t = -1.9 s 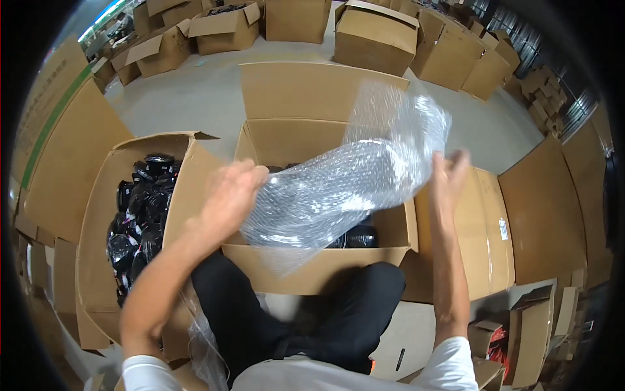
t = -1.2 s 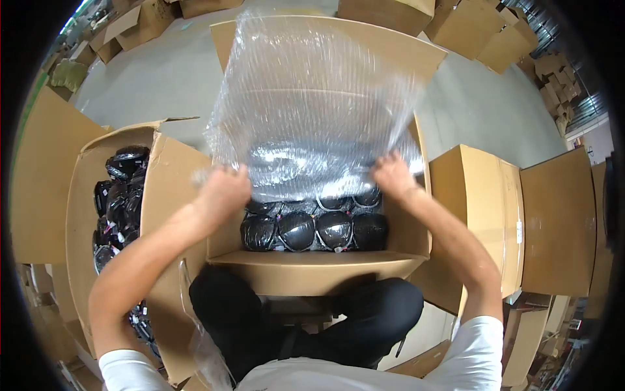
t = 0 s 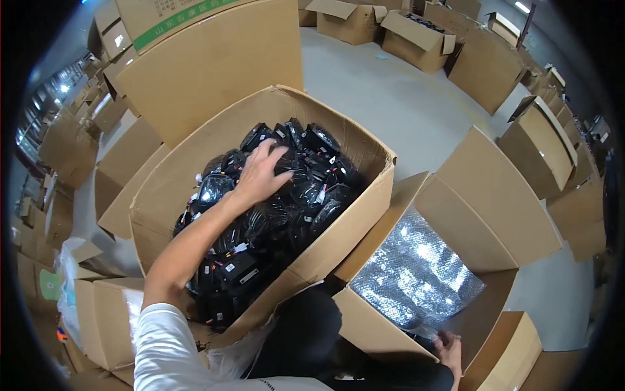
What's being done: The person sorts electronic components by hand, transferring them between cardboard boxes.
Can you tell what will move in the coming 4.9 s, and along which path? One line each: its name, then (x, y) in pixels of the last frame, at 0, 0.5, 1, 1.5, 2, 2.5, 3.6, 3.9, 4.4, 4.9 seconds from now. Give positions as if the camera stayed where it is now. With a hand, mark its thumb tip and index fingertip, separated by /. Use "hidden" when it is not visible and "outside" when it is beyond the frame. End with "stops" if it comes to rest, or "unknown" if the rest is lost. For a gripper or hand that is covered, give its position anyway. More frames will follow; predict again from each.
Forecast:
wrapped black module: (281, 161) (289, 158) (285, 158) (294, 125) (458, 247) (416, 226) stops
wrapped black module: hidden hidden hidden hidden hidden (246, 158) (434, 201) (490, 224) (430, 241) (435, 241)
wrapped black module: hidden hidden hidden hidden hidden (232, 121) (376, 133) (337, 137) (388, 181) (408, 256)
left hand: (288, 174)/(286, 149) (279, 172)/(286, 157) (285, 173)/(285, 156) (279, 119)/(284, 109) (291, 151)/(284, 123) (218, 127)/(212, 119) (392, 168)/(368, 131) (336, 145)/(325, 132) (396, 182)/(392, 171) (432, 255)/(431, 261)
right hand: (436, 340)/(441, 332) (437, 338)/(443, 333) (435, 338)/(440, 334) (432, 282)/(443, 263) (463, 241)/(463, 238) (427, 224)/(422, 221) (462, 219)/(446, 206) (516, 214)/(500, 203) (430, 247)/(442, 243) (464, 270)/(438, 237)

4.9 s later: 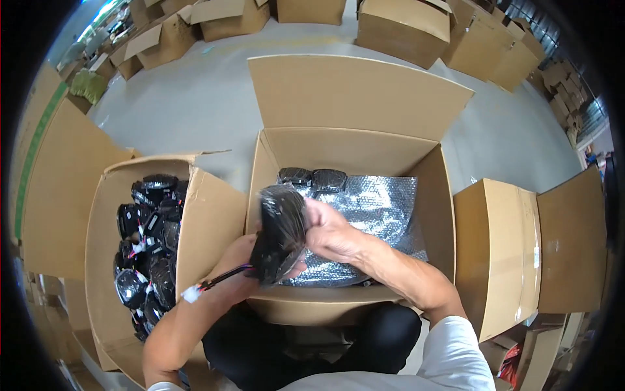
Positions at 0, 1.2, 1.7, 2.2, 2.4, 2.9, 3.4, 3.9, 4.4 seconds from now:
wrapped black module: (280, 233) (361, 183) stops
wrapped black module: hidden (159, 186) (101, 234) (144, 319) (169, 262) (397, 185) (389, 181) (389, 187) (389, 187)
wrapped black module: hidden hidden hidden hidden hidden (163, 263) (138, 261) (194, 264) (258, 225)
left hand: (270, 232)/(290, 231) (158, 175)/(154, 180) (113, 254)/(110, 235) (146, 313)/(138, 291) (107, 282)/(107, 264) (169, 286)/(149, 257) (125, 286)/(125, 271) (174, 287)/(187, 259) (199, 272)/(213, 262)
right hand: (312, 228)/(274, 203) (391, 228)/(397, 216) (206, 262)/(207, 229) (178, 330)/(146, 289) (191, 286)/(191, 232) (405, 174)/(408, 177) (388, 188)/(399, 174) (294, 253)/(285, 192) (298, 187)/(296, 183)

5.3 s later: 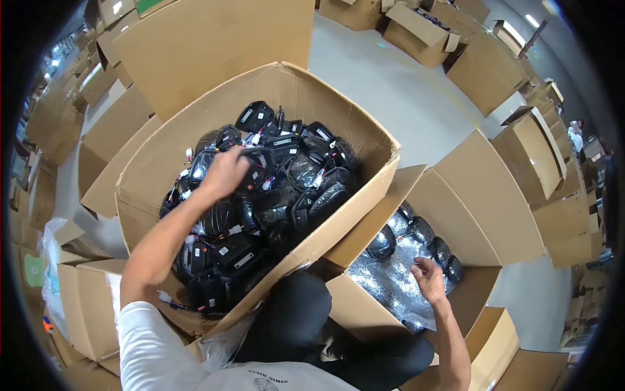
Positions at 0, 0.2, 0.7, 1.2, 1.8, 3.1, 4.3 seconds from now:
wrapped black module: (254, 166) (267, 163) (438, 193) (417, 269) hidden hidden (404, 266)
wrapped black module: hidden hidden hidden (309, 181) (341, 172) hidden (423, 285)
wrapped black module: hidden hidden hidden hidden (337, 240) (432, 268) (438, 298)
left hand: (246, 161)/(246, 156) (242, 152)/(251, 158) (385, 173)/(386, 159) (316, 208)/(312, 200) (372, 236)/(379, 205) (444, 252)/(444, 221) (241, 152)/(247, 140)
right hand: (412, 270)/(416, 262) (384, 255)/(398, 225) (464, 190)/(454, 179) (429, 266)/(423, 266) (417, 258)/(459, 212) (433, 282)/(451, 268) (416, 317)/(424, 310)

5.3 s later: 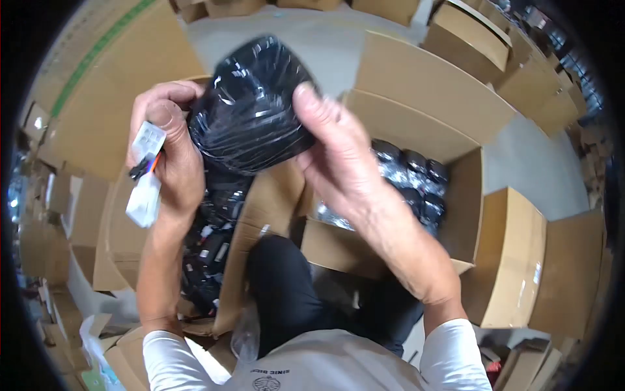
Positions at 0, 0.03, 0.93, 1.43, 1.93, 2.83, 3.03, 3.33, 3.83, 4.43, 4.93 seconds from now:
wrapped black module: (254, 106) (273, 103) hidden hidden (339, 213) stops
wrapped black module: hidden hidden (310, 175) (373, 194) (387, 227) (377, 224) stops
wrapped black module: hidden hidden hidden hidden hidden (195, 226) (194, 220) (169, 194) (278, 184) (409, 237) (406, 236)
left hand: (180, 100)/(189, 94) (210, 99)/(204, 93) (253, 70)/(275, 76) (343, 122)/(352, 135) (189, 116)/(198, 113) (201, 246)/(184, 215) (194, 228)/(183, 207) (146, 200)/(155, 195) (263, 171)/(276, 164) (170, 198)/(163, 195) (175, 198)/(167, 201)
right hand: (304, 94)/(272, 100) (332, 84)/(299, 87) (341, 188)/(350, 136) (395, 209)/(406, 125) (397, 214)/(394, 218) (353, 199)/(351, 191) (322, 217)/(320, 204) (279, 227)/(262, 183) (303, 203)/(288, 128) (411, 224)/(411, 228) (414, 220)/(419, 212)

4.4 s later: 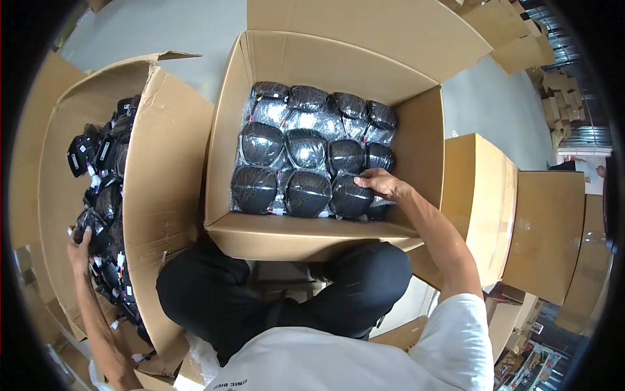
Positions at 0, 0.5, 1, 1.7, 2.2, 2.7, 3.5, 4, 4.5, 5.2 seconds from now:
wrapped black module: (93, 231) (90, 235) (308, 85) (371, 182) (373, 203) (379, 192) hidden hidden hidden hidden
left hand: (86, 229)/(82, 226) (86, 234)/(81, 240) (134, 173)/(183, 100) (334, 195)/(334, 180) (339, 211)/(337, 195) (193, 254)/(183, 225) outside unknown
right hand: (352, 180)/(354, 182) (355, 176)/(360, 165) (252, 144)/(235, 98) (376, 170)/(366, 162) (358, 208)/(363, 183) (361, 206)/(357, 168) outside/(201, 383) (219, 314)/(214, 310) (211, 305)/(206, 287) unknown

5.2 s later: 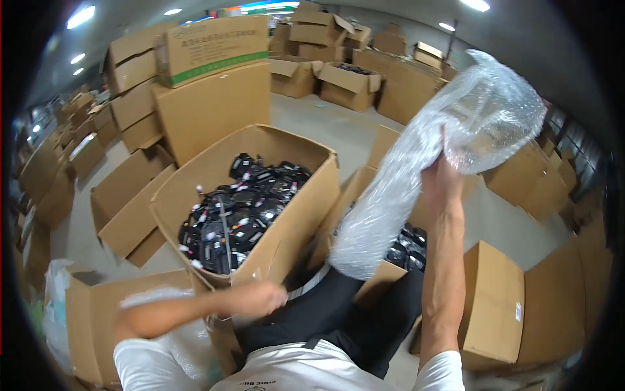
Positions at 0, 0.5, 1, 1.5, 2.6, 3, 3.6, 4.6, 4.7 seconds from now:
bubble wrap sheet: (435, 142) (427, 168) (421, 207) (420, 195) (406, 206) (391, 230) (384, 242) (376, 222) (376, 222)
wrapped black module: hidden hidden hidden hidden hidden hidden (238, 179) (254, 136) (265, 129)
left hand: (281, 304)/(278, 306) (365, 225)/(343, 169) (421, 210)/(421, 192) (419, 177)/(428, 171) (362, 223)/(362, 222) (358, 240)/(357, 238) (356, 208)/(359, 207) (246, 142)/(241, 137) (256, 135)/(252, 130)
right hand: (449, 123)/(433, 119) (425, 161)/(412, 165) (428, 217)/(408, 235) (435, 206)/(446, 206) (425, 259)/(424, 257) (419, 282)/(418, 285) (417, 288)/(419, 288) (404, 244)/(405, 244) (373, 213)/(374, 199)

